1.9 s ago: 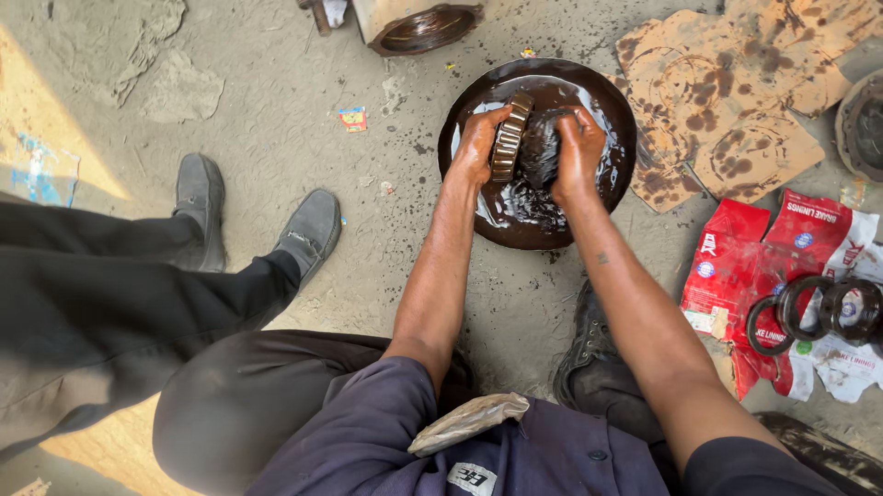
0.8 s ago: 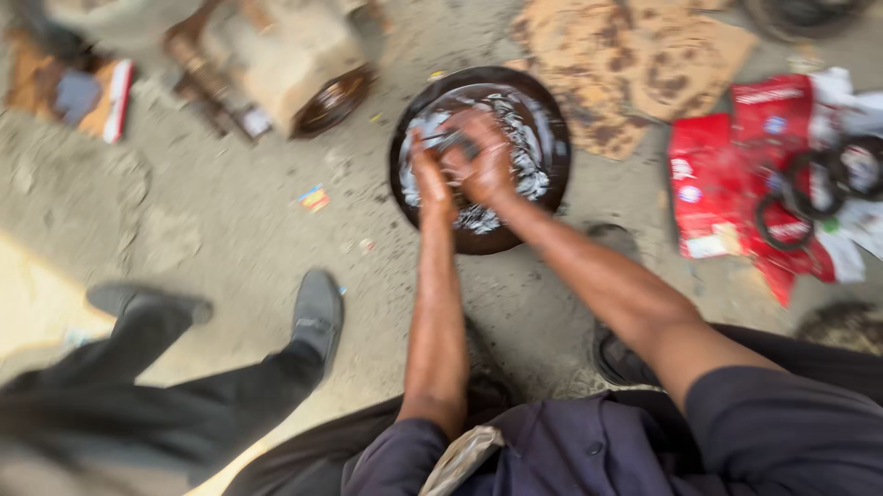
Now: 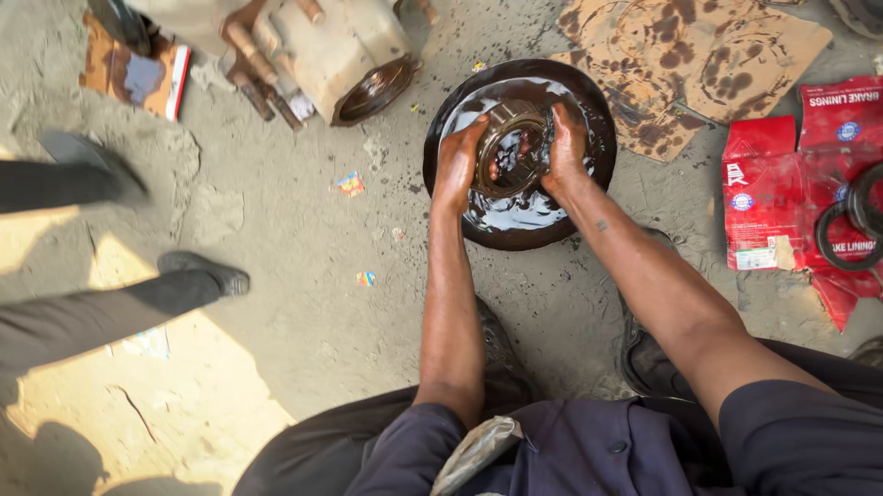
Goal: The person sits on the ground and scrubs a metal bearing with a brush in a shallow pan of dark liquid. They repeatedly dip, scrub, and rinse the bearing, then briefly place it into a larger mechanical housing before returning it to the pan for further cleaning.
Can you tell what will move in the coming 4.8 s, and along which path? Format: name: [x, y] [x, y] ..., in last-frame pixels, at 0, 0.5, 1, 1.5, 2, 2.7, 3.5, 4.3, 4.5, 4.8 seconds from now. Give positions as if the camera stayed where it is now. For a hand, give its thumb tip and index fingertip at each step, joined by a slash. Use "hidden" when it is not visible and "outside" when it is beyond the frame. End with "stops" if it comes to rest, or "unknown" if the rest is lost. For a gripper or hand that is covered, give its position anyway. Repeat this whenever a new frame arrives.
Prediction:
tapered roller bearing: [512, 149] [509, 160] [498, 163] [493, 166] [496, 163] [504, 150] stops
black cleaning rag: [548, 138] [539, 131] [556, 112] [526, 134] stops
left hand: [481, 120]/[497, 134] [489, 125]/[495, 143] [478, 127]/[485, 154] [472, 128]/[482, 158] [470, 131]/[482, 153] [467, 123]/[478, 124] [469, 118]/[485, 135] stops
right hand: [554, 107]/[538, 111] [548, 102]/[543, 104] [584, 83]/[546, 83] [567, 133]/[565, 122] [564, 167]/[565, 158] [513, 114]/[514, 110] [517, 117]/[518, 114] [501, 141]/[494, 148] [509, 121]/[506, 121] [506, 123]/[505, 122]

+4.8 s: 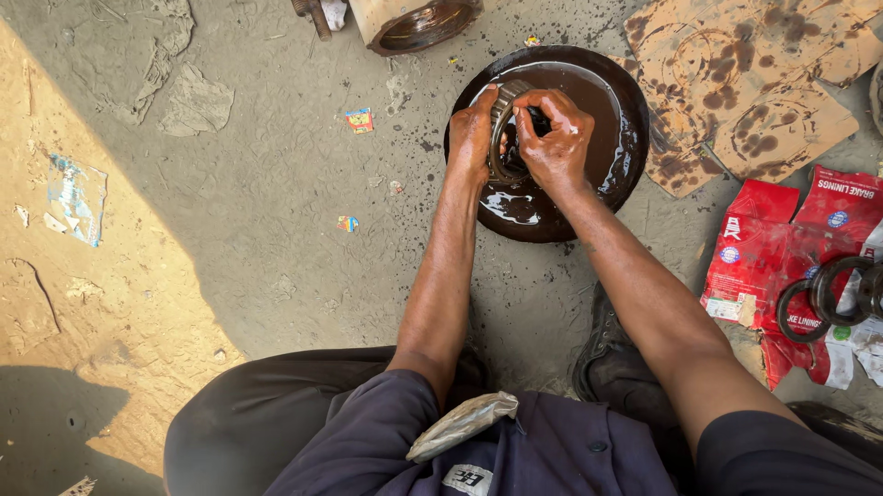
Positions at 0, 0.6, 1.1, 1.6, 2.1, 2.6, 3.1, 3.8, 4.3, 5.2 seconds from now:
black cleaning rag: [549, 125] [549, 125] [549, 125] [549, 125] [521, 161] [527, 136] [543, 141] [570, 118] [524, 126] [551, 111]
left hand: [491, 92]/[502, 119] [491, 92]/[505, 118] [488, 85]/[504, 114] [494, 92]/[507, 114] [486, 92]/[503, 110] [493, 97]/[498, 131] [463, 93]/[479, 110] [486, 104]/[506, 110] [502, 114]/[522, 128] [517, 94]/[515, 114]
right hand: [528, 109]/[528, 107] [548, 133]/[551, 130] [541, 148]/[542, 134] [521, 179]/[514, 169] [512, 135]/[509, 134] [542, 97]/[536, 100] [511, 177]/[531, 150] [554, 112]/[561, 103] [539, 123]/[529, 103] [571, 110]/[584, 98]

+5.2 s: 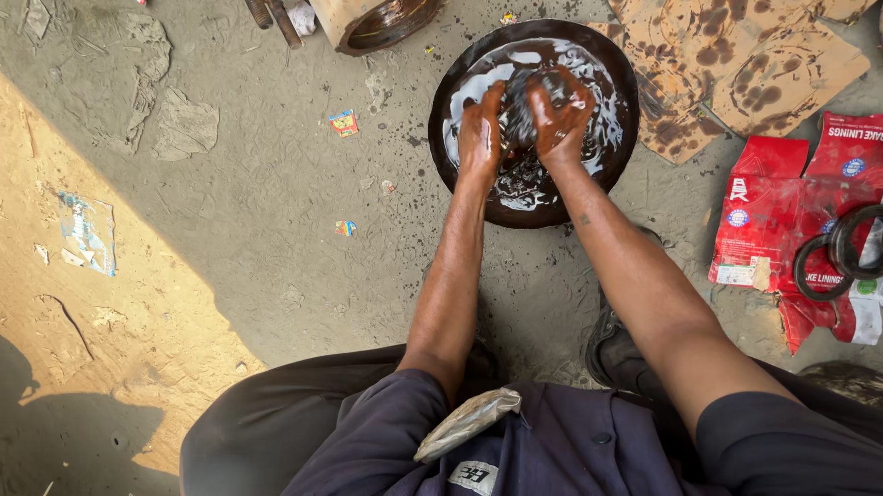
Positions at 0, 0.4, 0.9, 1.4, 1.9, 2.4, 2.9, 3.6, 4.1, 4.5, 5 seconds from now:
tapered roller bearing: [513, 124] [502, 114] [506, 126] [502, 149] [510, 130] [506, 140] [507, 149] [508, 134] [506, 132] [511, 129] [513, 128]
black cleaning rag: [531, 102] [551, 139] [555, 154] [559, 169] [563, 184] stops
left hand: [495, 89]/[498, 108] [457, 88]/[473, 85] [476, 97]/[496, 98] [488, 96]/[492, 116] [486, 103]/[496, 101] [483, 103]/[507, 111] [487, 105]/[502, 115] [483, 104]/[509, 112] [485, 109]/[492, 107] [499, 115]/[489, 95] [521, 137]/[512, 99]
right hand: [555, 96]/[568, 81] [548, 134]/[565, 124] [508, 106]/[537, 83] [506, 202]/[480, 165] [553, 99]/[529, 127] [504, 125]/[527, 102] [498, 186]/[513, 123] [549, 106]/[538, 117] [539, 110]/[526, 111] [549, 111]/[551, 95] [534, 127]/[532, 88]

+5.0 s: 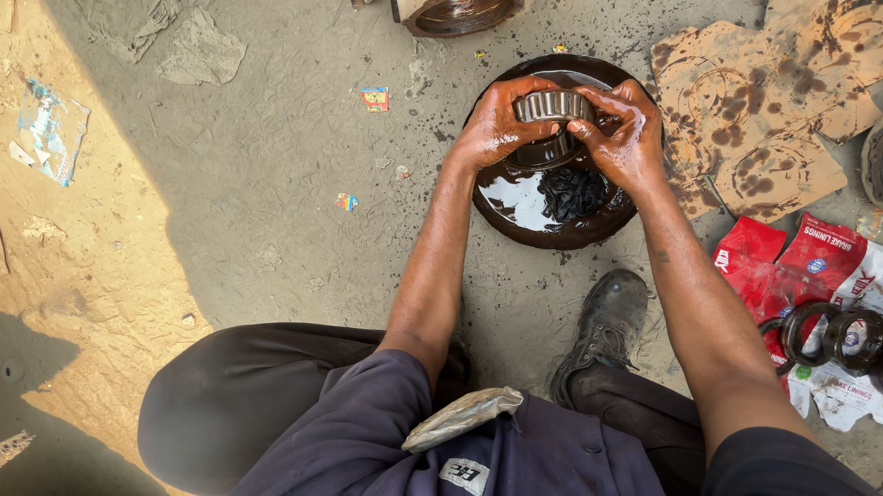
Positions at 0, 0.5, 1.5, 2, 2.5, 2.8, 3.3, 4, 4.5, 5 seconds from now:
tapered roller bearing: [550, 124] [553, 123] [534, 123] [524, 117] [537, 145] [538, 150] [543, 129] [538, 138] [549, 124] [594, 28]
left hand: [557, 133]/[559, 97] [557, 142]/[560, 100] [542, 120]/[538, 85] [544, 99]/[541, 81] [520, 74]/[553, 115] [528, 83]/[551, 114] [531, 85]/[550, 94] [529, 86]/[543, 101] [523, 66]/[552, 84] unknown
right hand: [569, 129]/[579, 92] [560, 134]/[581, 99] [548, 130]/[554, 110] [557, 109]/[554, 104] [511, 185]/[529, 142] [525, 185]/[561, 119] [584, 90]/[544, 104] [550, 132]/[555, 113] [564, 123]/[553, 122] [606, 53]/[609, 45]

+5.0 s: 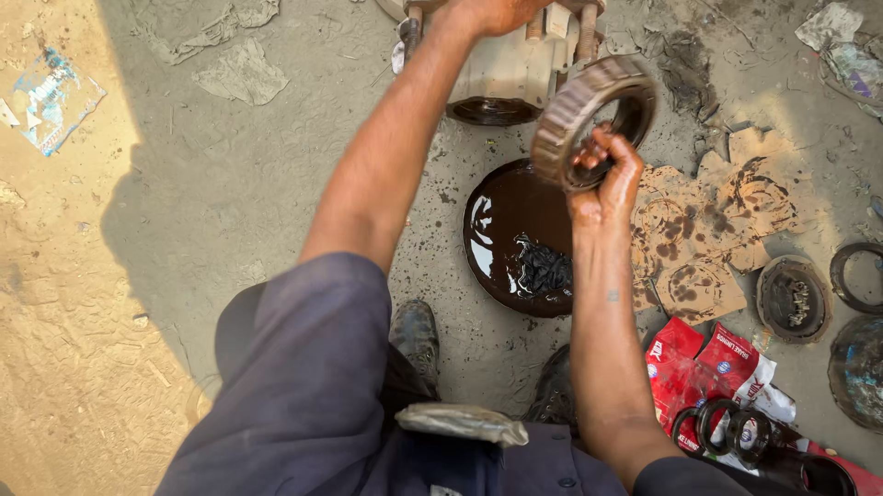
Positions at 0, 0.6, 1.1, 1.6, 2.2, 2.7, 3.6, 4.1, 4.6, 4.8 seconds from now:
tapered roller bearing: [595, 123] [612, 98] [596, 113] [545, 124] [539, 117] [545, 131] [543, 122] [542, 117] [552, 124] [595, 100]
right hand: [599, 144]/[601, 139] [591, 116]/[598, 108] [574, 131]/[579, 126] [587, 124]/[571, 130] [552, 109]/[556, 102] [557, 138]/[568, 138] [581, 120]/[569, 128] [579, 96]/[571, 99] [571, 129]/[575, 132] [591, 120]/[595, 118]

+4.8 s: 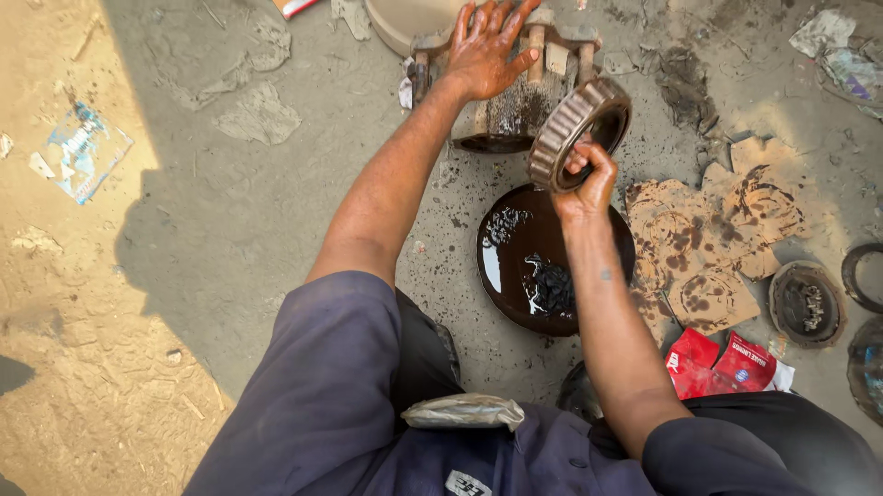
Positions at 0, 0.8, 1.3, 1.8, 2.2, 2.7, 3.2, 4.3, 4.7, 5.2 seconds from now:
tapered roller bearing: [579, 134] [531, 149] [513, 157] [570, 129] [577, 127] [565, 120] [520, 145] [541, 140] [544, 154] [541, 165]
left hand: [535, 58]/[534, 5] [531, 58]/[529, 4] [524, 57]/[524, 6] [526, 56]/[526, 4] [525, 54]/outside [523, 53]/outside [510, 40]/[492, 6] [528, 154]/[518, 152] [523, 167]/[518, 161] [530, 172]/[526, 165]
right hand: [577, 152]/[581, 149] [557, 153]/[547, 157] [538, 129]/[533, 134] [573, 140]/[579, 133] [578, 144]/[582, 142] [564, 148]/[574, 148] [529, 153]/[524, 157] [555, 153]/[562, 152] [535, 172]/[542, 163] [532, 180]/[536, 174]

